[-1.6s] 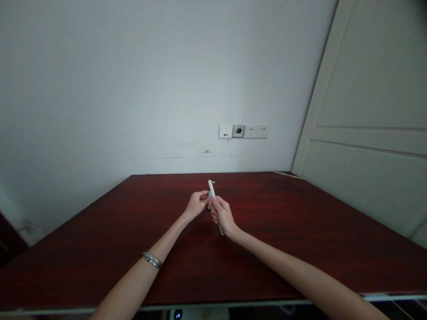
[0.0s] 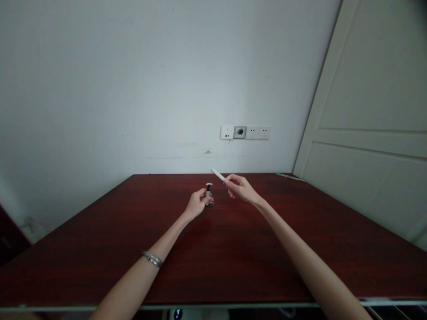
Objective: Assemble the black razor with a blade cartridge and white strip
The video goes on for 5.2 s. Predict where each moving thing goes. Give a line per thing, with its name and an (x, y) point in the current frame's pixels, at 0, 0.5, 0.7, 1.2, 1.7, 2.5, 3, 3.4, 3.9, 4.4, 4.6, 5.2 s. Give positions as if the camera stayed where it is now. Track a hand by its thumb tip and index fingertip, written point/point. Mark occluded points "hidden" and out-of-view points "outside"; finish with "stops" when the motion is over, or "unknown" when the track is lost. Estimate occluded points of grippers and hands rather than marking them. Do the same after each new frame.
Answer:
right hand: (225, 182)/(227, 185) (226, 188)/(219, 186) (228, 186)/(221, 184) (226, 190)/(219, 188) (224, 189)/(217, 187) (225, 186)/(217, 184) (225, 188)/(218, 186) (228, 187)/(221, 183) (227, 186)/(225, 187) (224, 179)/(221, 178) stops

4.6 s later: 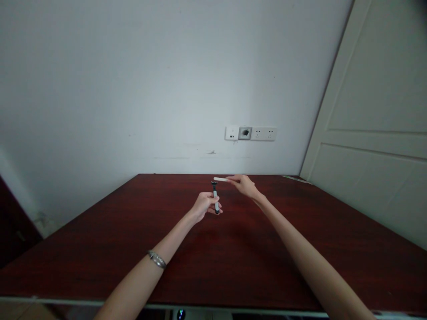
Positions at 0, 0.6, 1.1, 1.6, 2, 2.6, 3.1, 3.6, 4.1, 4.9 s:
white toothbrush: (234, 181) (235, 184) (232, 187) (236, 185) (237, 182) (237, 183) (229, 190) (227, 194) (230, 186) (231, 189)
left hand: (221, 198)/(220, 201) (220, 199)/(219, 202) (220, 201)/(219, 203) (220, 202)/(219, 204) (221, 203)/(220, 204) (220, 201)/(220, 200) (218, 196)/(219, 190) (215, 199)/(218, 195) (213, 197)/(217, 196) (212, 197)/(215, 196)
right hand: (228, 181)/(225, 180) (230, 183)/(226, 182) (228, 185)/(225, 185) (229, 184)/(227, 184) (230, 182)/(227, 180) (233, 180)/(231, 180) (228, 189)/(221, 181) (225, 192)/(217, 187) stops

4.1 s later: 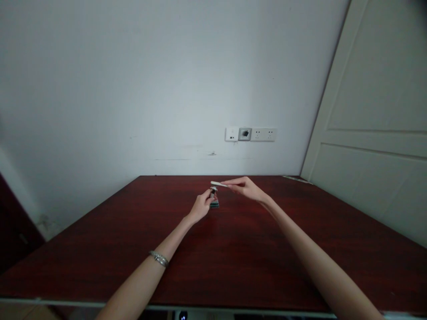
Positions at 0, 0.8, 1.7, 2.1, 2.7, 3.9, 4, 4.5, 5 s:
white toothbrush: (231, 187) (231, 190) (232, 185) (230, 190) (235, 181) (232, 187) (233, 184) (232, 186) (232, 200)
right hand: (229, 188)/(221, 186) (228, 191)/(220, 189) (229, 188)/(220, 185) (227, 190)/(219, 188) (232, 182)/(226, 176) (230, 186)/(225, 183) (230, 185)/(225, 182) (229, 184)/(225, 184) (228, 192)/(227, 197)

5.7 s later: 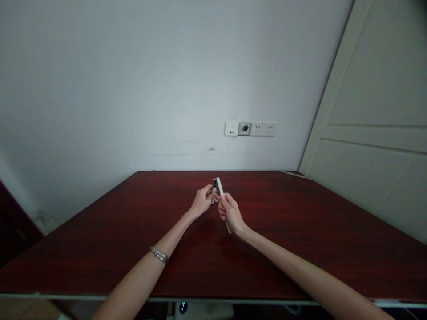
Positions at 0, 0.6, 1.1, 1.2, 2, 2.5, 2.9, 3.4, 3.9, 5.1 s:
black and grey razor handle: (214, 191) (214, 191) (214, 191) (215, 189) (208, 188) (206, 187) (206, 186) (207, 187) (208, 187) (217, 189)
white toothbrush: (223, 204) (225, 203) (221, 208) (219, 213) (235, 186) (237, 191) (229, 212) stops
left hand: (216, 194)/(218, 192) (216, 195)/(217, 192) (215, 195)/(216, 194) (215, 195)/(216, 194) (212, 191)/(211, 190) (210, 189)/(209, 188) (211, 189)/(208, 188) (211, 190)/(210, 189) (213, 189)/(212, 186) (215, 189)/(216, 186)
right hand: (220, 194)/(221, 200) (222, 195)/(222, 201) (217, 198)/(217, 204) (215, 200)/(216, 206) (231, 179)/(227, 179) (234, 191)/(229, 191) (228, 212)/(223, 212) (228, 213)/(223, 213) (219, 196)/(216, 193) (218, 197)/(217, 196)

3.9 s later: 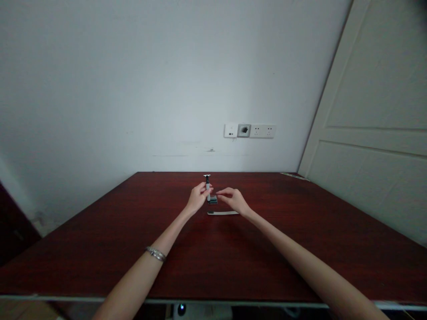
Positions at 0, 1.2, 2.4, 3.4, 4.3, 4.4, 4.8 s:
black and grey razor handle: (207, 188) (217, 190) (220, 188) stops
black blade cartridge: (214, 197) (214, 197) (214, 197) (214, 197) (215, 196) (214, 194) (210, 188)
left hand: (213, 189)/(212, 187) (215, 190)/(215, 187) (214, 200)/(214, 202) (214, 198)/(212, 201) (212, 196)/(213, 197) (211, 194)/(212, 195) (207, 188)/(210, 190)

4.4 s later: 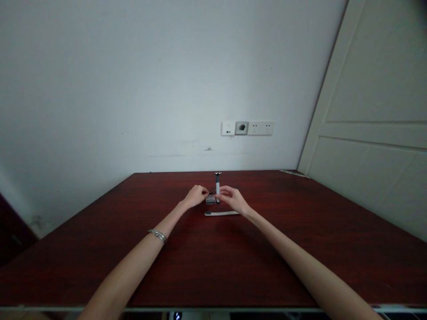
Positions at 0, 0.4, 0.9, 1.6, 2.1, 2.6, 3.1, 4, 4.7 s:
black and grey razor handle: (218, 188) (217, 188) (218, 190) (220, 192) (224, 193) (228, 190) stops
black blade cartridge: (211, 194) (207, 188) (206, 185) (206, 186) (207, 186) (211, 191) (213, 189) (218, 192) (218, 192)
left hand: (208, 194)/(210, 195) (203, 188)/(207, 190) (203, 186)/(206, 186) (203, 186)/(205, 187) (206, 186)/(207, 187) (209, 191)/(210, 194) (211, 188)/(212, 191) (217, 194)/(217, 194) (213, 194)/(216, 190)
right hand: (217, 197)/(217, 192) (216, 197)/(217, 193) (217, 199)/(218, 193) (216, 203)/(219, 196) (221, 202)/(224, 198) (222, 195)/(225, 194) stops

